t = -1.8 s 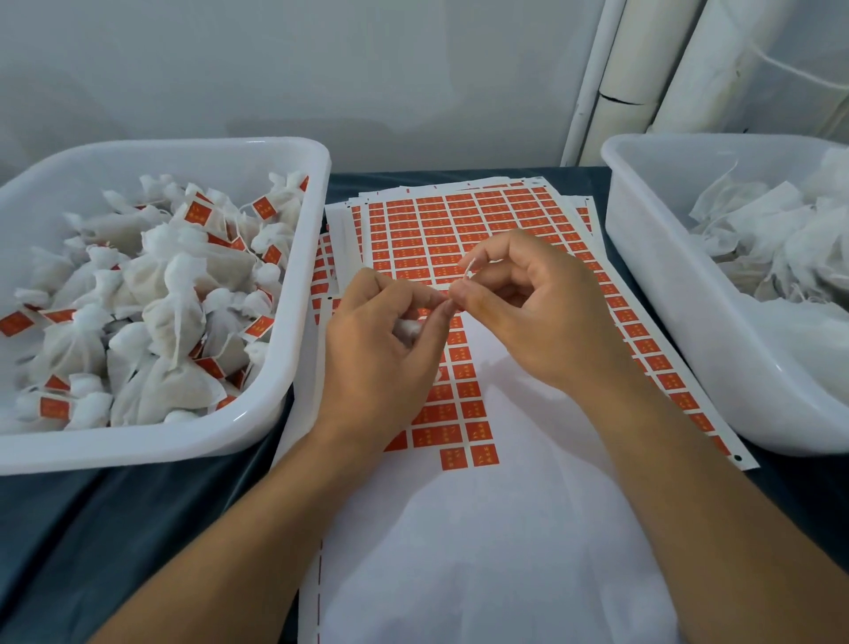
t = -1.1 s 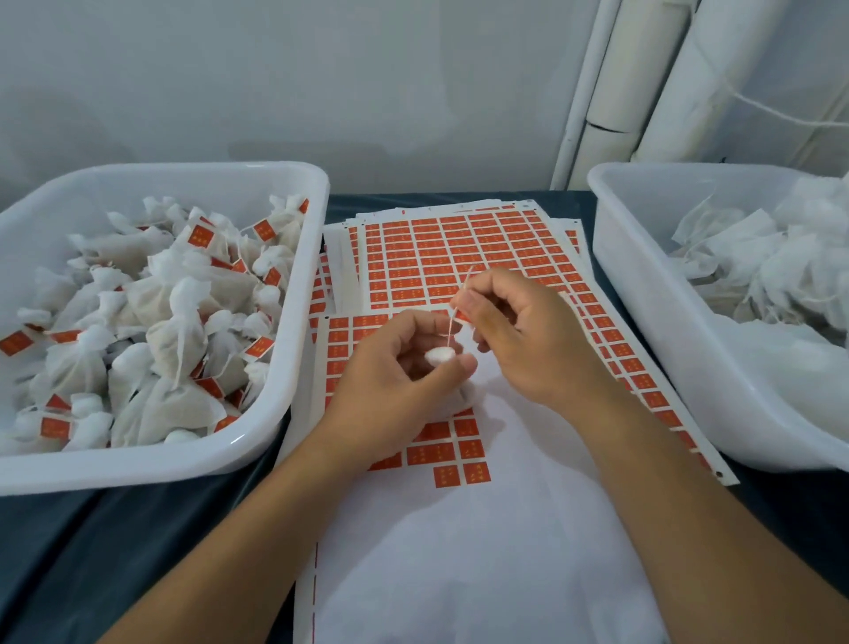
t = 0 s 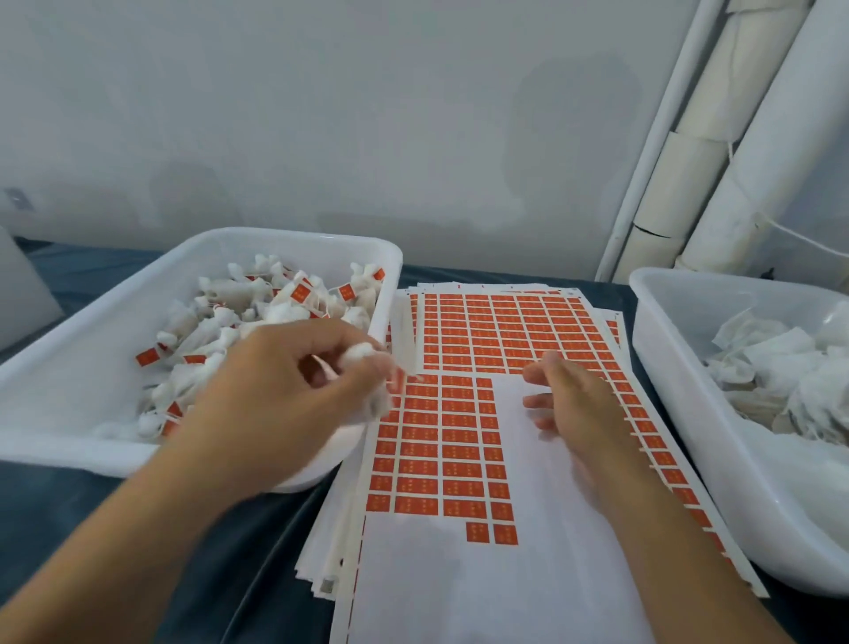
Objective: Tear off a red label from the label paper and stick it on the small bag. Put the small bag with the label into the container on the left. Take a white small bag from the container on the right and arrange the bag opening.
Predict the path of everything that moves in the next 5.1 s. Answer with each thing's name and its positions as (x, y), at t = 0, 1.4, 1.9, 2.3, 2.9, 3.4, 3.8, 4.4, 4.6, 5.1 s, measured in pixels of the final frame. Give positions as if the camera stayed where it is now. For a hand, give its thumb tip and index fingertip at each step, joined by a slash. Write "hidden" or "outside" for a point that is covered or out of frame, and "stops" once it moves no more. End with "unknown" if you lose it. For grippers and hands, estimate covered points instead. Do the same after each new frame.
small white drawstring bag: hidden hidden hidden (775, 317) (505, 355) (501, 393) (510, 419) stops
left hand: (397, 358)/(391, 373) (502, 417)/(503, 406) (499, 415)/(501, 407) (500, 413)/(503, 404) (481, 349)/(500, 327) (496, 368)/(505, 387) (509, 388)/(504, 417) (537, 415)/(504, 444) (542, 432)/(512, 433) (550, 447)/(521, 442)
right hand: (553, 348)/(531, 364) (643, 236)/(643, 260) (797, 346)/(773, 370) (797, 283)/(782, 286) (542, 270)/(520, 313) (515, 344)/(505, 334) (508, 359)/(502, 369) (568, 321)/(550, 334) stops

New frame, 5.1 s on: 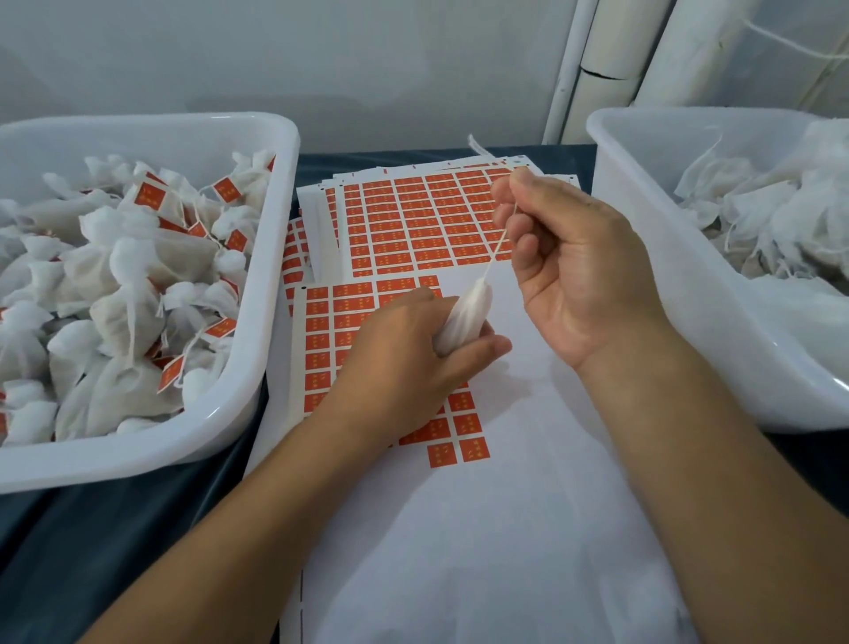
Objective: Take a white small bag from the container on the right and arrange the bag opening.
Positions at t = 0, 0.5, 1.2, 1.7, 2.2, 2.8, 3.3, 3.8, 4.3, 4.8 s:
small white drawstring bag: (463, 323) (494, 327) (387, 254) (381, 285) (407, 303) (437, 325) (467, 347) (455, 339) (454, 341) (466, 335)
left hand: (515, 340)/(480, 341) (431, 272)/(497, 316) (362, 257)/(408, 263) (455, 296)/(449, 313) (452, 327)/(421, 366) (476, 335)/(478, 371) (448, 319)/(465, 382) (413, 290)/(433, 351) (423, 280)/(471, 335) (450, 305)/(465, 353)
right hand: (517, 174)/(496, 184) (472, 216)/(445, 234) (394, 313)/(385, 336) (453, 250)/(439, 263) (421, 273)/(410, 296) (409, 308)/(400, 317) (420, 281)/(400, 257) (423, 273)/(411, 258) (427, 288)/(419, 274) (442, 257)/(437, 317)

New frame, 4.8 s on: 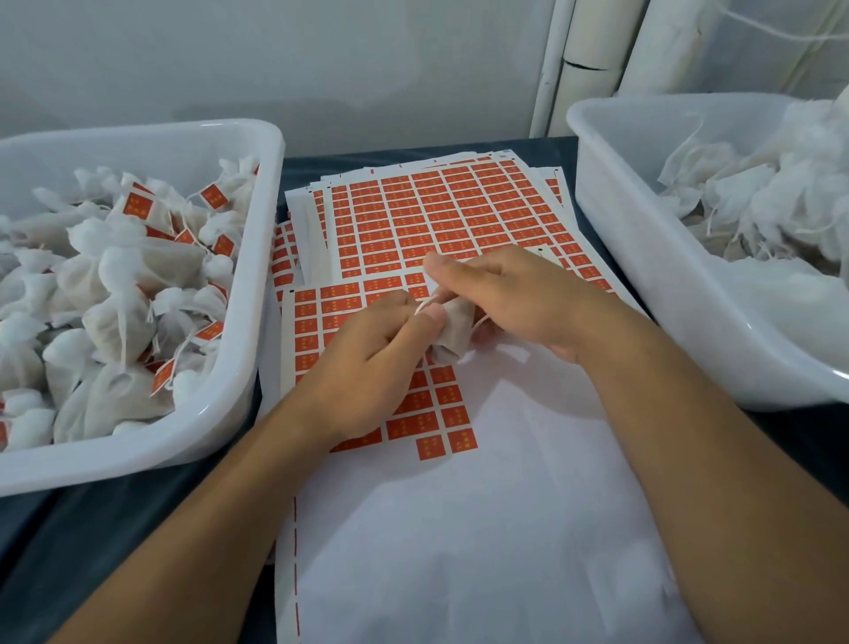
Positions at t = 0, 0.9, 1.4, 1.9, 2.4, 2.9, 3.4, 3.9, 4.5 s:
small white drawstring bag: (451, 328) (453, 340) (440, 332) (417, 303) (423, 309) (416, 303) (430, 296) (424, 290) (419, 285)
left hand: (432, 299)/(451, 345) (423, 300)/(440, 345) (405, 295)/(410, 362) (379, 287)/(434, 305) (379, 283)/(414, 299) (363, 273)/(398, 292) (370, 246)/(417, 282) (403, 261)/(430, 276) (395, 251)/(403, 258)
right hand: (423, 253)/(423, 312) (416, 257)/(421, 267) (429, 219)/(422, 197) (399, 307)/(392, 281) (402, 292)/(384, 273) (388, 320)/(372, 284) (402, 279)/(402, 270) (418, 251)/(408, 256) (418, 252)/(403, 250)

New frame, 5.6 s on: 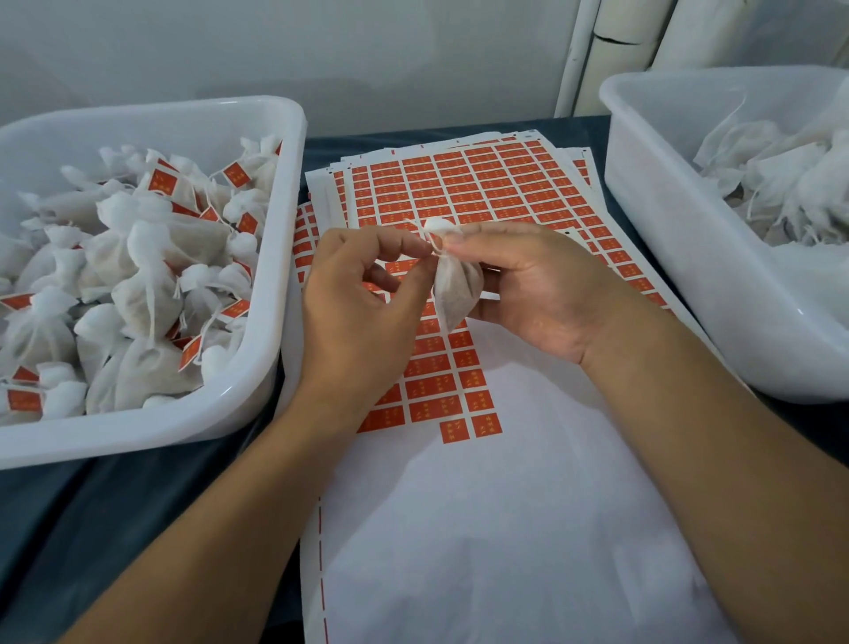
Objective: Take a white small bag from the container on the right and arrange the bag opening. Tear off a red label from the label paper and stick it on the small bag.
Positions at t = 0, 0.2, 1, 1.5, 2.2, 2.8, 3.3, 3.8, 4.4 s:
small white drawstring bag: (454, 277) (453, 277) (438, 287) (428, 281) (435, 315) (439, 318) (454, 374) (486, 462) (486, 462)
red label: (470, 428) (470, 428) (470, 428) (470, 428) (470, 428) (470, 428) (470, 428) (470, 428) (526, 423)
partly used sheet of red labels: (491, 438) (491, 438) (491, 438) (491, 438) (491, 438) (491, 438) (531, 455) (546, 480) (547, 464)
left hand: (434, 247)/(424, 242) (422, 252)/(426, 246) (415, 240)/(413, 252) (380, 237)/(409, 250) (369, 228)/(390, 242) (420, 297)/(401, 279) (326, 643)/outside (311, 507)/(356, 499) (428, 448)/(443, 407)
right hand: (440, 237)/(422, 249) (440, 240)/(430, 263) (432, 246)/(420, 253) (417, 237)/(415, 237) (405, 302)/(403, 245) (414, 304)/(427, 272) (458, 340)/(465, 290) (509, 451)/(514, 413) (500, 450)/(497, 398)

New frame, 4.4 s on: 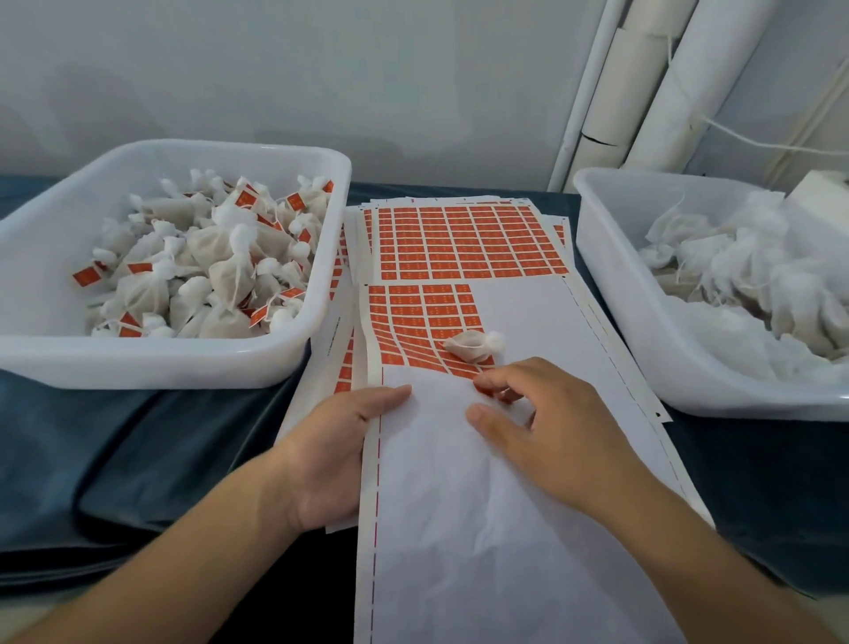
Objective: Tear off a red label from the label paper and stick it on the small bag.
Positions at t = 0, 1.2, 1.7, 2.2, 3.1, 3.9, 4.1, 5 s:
small white drawstring bag: (472, 345) (472, 345) (472, 345) (472, 345) (474, 337) (458, 325) stops
red label: (488, 392) (467, 387) (487, 383) (512, 344) (517, 340) (535, 339) (541, 343) (472, 250)
partly used sheet of red labels: (504, 441) (485, 442) (481, 441) (476, 425) stops
left hand: (418, 400)/(431, 380) (396, 420)/(418, 381) (376, 422)/(398, 394) (373, 447)/(372, 346) (464, 333)/(467, 318) (444, 282)/(453, 275) (443, 282)/(453, 275) (448, 279)/(456, 253)
right hand: (468, 407)/(471, 377) (470, 387)/(464, 399) (494, 360)/(489, 379) (532, 336)/(517, 336) (540, 334)/(522, 335) (550, 332)/(557, 315) (537, 354)/(547, 320) (475, 250)/(482, 255)

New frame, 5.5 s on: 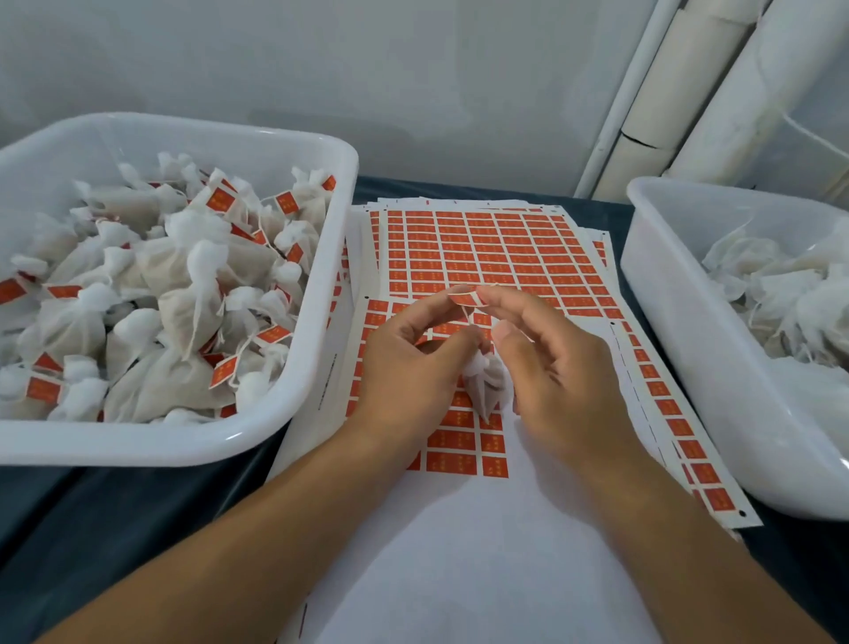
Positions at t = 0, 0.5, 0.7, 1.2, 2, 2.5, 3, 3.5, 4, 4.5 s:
small white drawstring bag: (484, 381) (472, 380) (470, 379) (469, 385) (481, 395) (481, 392) (488, 404) (484, 402) (484, 405) (478, 398)
red label: (466, 300) (468, 305) (467, 305) (485, 321) (520, 297) (494, 310) (477, 330) (478, 314) (471, 331) (481, 316)
left hand: (477, 310)/(481, 284) (473, 300)/(468, 268) (466, 301)/(464, 270) (461, 304)/(455, 275) (489, 328)/(479, 304) (475, 321)/(487, 303) (497, 331)/(509, 295) (476, 311)/(476, 276) (494, 323)/(475, 279) (502, 317)/(475, 300)
right hand: (500, 318)/(481, 284) (483, 333)/(465, 298) (481, 335)/(464, 298) (501, 307)/(498, 283) (538, 286)/(531, 288) (509, 305)/(507, 291) (489, 319)/(499, 315) (483, 317)/(497, 292) (487, 319)/(487, 315) (500, 305)/(500, 301)

